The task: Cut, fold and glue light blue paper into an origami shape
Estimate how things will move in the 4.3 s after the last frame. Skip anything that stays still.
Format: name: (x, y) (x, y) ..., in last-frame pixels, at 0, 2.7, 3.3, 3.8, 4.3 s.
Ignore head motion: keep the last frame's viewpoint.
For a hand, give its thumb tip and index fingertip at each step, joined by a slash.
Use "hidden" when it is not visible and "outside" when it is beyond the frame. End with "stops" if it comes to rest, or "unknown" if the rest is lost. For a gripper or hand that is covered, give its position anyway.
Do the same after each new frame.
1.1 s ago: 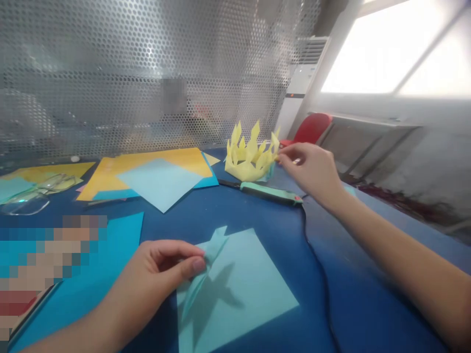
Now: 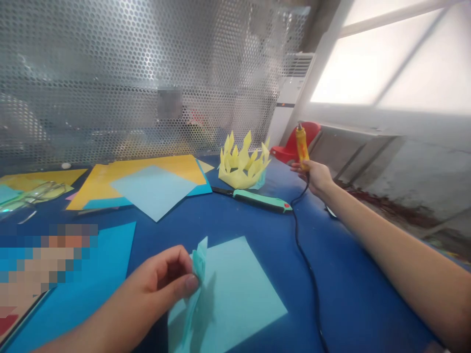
folded light blue origami piece: (197, 279) (184, 251) (179, 252) (163, 240) (173, 244)
yellow hot glue gun: (302, 149) (335, 154) (300, 159) (252, 166) (238, 197)
left hand: (207, 271)/(195, 282) (188, 247)/(169, 262) (181, 232)/(170, 253) (168, 225)/(160, 242) (178, 228)/(168, 244)
right hand: (293, 157)/(293, 157) (330, 167)/(339, 162) unknown

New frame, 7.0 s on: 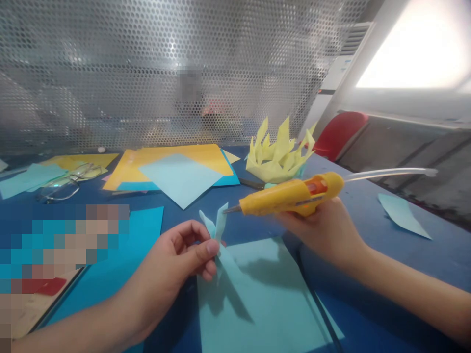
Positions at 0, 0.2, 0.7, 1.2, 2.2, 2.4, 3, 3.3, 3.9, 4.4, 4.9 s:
yellow hot glue gun: (294, 195) (296, 195) (295, 197) (291, 203) (294, 196) (295, 196) (296, 197) (299, 200) (288, 207) (293, 207) (292, 210)
left hand: (227, 235)/(206, 244) (226, 235)/(206, 245) (225, 234)/(205, 244) (224, 229)/(206, 241) (223, 231)/(204, 243) (225, 231)/(205, 244) (224, 232)/(205, 244) (225, 230)/(204, 240) (223, 229)/(207, 242) (224, 231)/(210, 243) (221, 223)/(214, 237)
right hand: (279, 210)/(288, 218) (280, 209)/(291, 217) (278, 210)/(292, 219) (273, 211)/(267, 202) (279, 209)/(288, 216) (280, 208)/(284, 214) (277, 209)/(276, 206) (275, 208)/(272, 203) (269, 211)/(267, 207) stops

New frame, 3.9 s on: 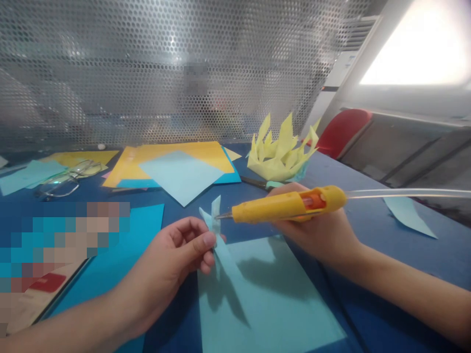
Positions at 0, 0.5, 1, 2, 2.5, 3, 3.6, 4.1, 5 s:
yellow hot glue gun: (291, 205) (297, 204) (295, 208) (295, 211) (295, 208) (297, 206) (298, 211) (303, 198) (302, 209)
right hand: (271, 209)/(270, 204) (273, 208)/(271, 202) (271, 211)/(271, 205) (271, 214)/(270, 207) (270, 212)/(270, 206) (272, 211)/(274, 204) (271, 212)/(272, 208) (278, 203)/(278, 198) (274, 207)/(275, 204)

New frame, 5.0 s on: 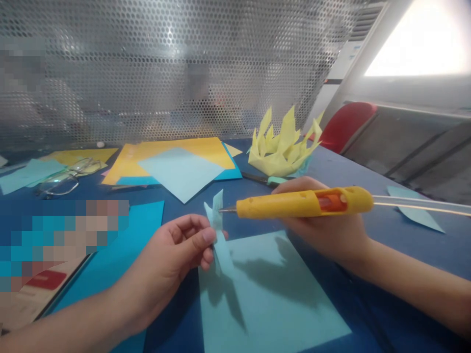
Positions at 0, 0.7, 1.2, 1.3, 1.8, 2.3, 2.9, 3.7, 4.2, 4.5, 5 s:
yellow hot glue gun: (305, 204) (307, 195) (310, 204) (307, 205) (307, 198) (312, 190) (311, 203) (310, 212) (314, 225) (318, 227) (315, 236)
left hand: (225, 225)/(214, 235) (226, 227)/(214, 236) (226, 226)/(213, 234) (225, 225)/(212, 236) (226, 224)/(214, 234) (228, 226)/(215, 236) (226, 224)/(216, 234) (224, 229)/(208, 242) (223, 226)/(207, 241) (217, 226)/(201, 242) (217, 223)/(202, 233)
right hand: (276, 203)/(277, 199) (280, 197)/(279, 192) (274, 207)/(276, 201) (272, 208)/(274, 203) (276, 204)/(277, 199) (281, 197)/(282, 193) (275, 204)/(275, 201) (276, 209)/(275, 207) (278, 213)/(276, 214) (278, 216)/(276, 216) (278, 221)/(276, 226)

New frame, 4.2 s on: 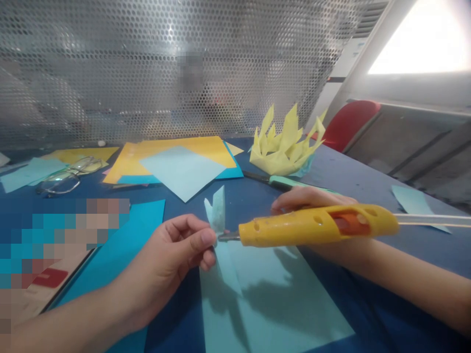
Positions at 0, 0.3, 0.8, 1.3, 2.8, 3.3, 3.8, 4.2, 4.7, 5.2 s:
folded light blue origami piece: (220, 233) (219, 233) (216, 230) (214, 226) (228, 238) (228, 240) (230, 244) (243, 260) (246, 261) (255, 275)
yellow hot glue gun: (319, 225) (323, 227) (320, 236) (305, 229) hidden (333, 167) (339, 164) stops
left hand: (225, 225)/(209, 240) (219, 225)/(203, 241) (219, 222)/(203, 232) (215, 216)/(208, 224) (230, 229)/(210, 246) (229, 230)/(212, 244) (235, 235)/(221, 244) (246, 258)/(232, 261) (255, 272)/(234, 263) (238, 273)/(261, 285)
right hand: (281, 212)/(279, 213) (281, 215)/(279, 215) (281, 220)/(279, 225) (275, 222)/(274, 221) unknown

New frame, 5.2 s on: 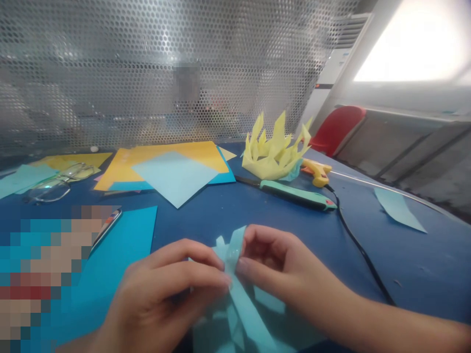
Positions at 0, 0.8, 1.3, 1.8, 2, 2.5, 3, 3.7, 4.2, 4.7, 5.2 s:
folded light blue origami piece: (235, 279) (236, 288) (236, 294) (231, 284) (230, 281) (230, 280) (232, 276) (235, 278) (234, 280) (233, 278) (234, 283)
left hand: (221, 278)/(240, 289) (216, 292)/(233, 296) (225, 293)/(225, 322) (232, 284)/(226, 268) (229, 281)/(226, 272) (225, 280)/(227, 279) (241, 264)/(232, 246) (229, 286)/(231, 277) (228, 287)/(230, 284) (230, 280)/(231, 284) (244, 264)/(233, 257)
right hand: (223, 284)/(244, 264) (227, 301)/(239, 274) (224, 307)/(235, 279) (226, 276)/(232, 276) (231, 277)/(230, 279) (232, 296)/(230, 283) (227, 290)/(230, 272) (230, 290)/(231, 275) (236, 287)/(229, 280) (235, 284)/(232, 280) (235, 288)/(227, 288)

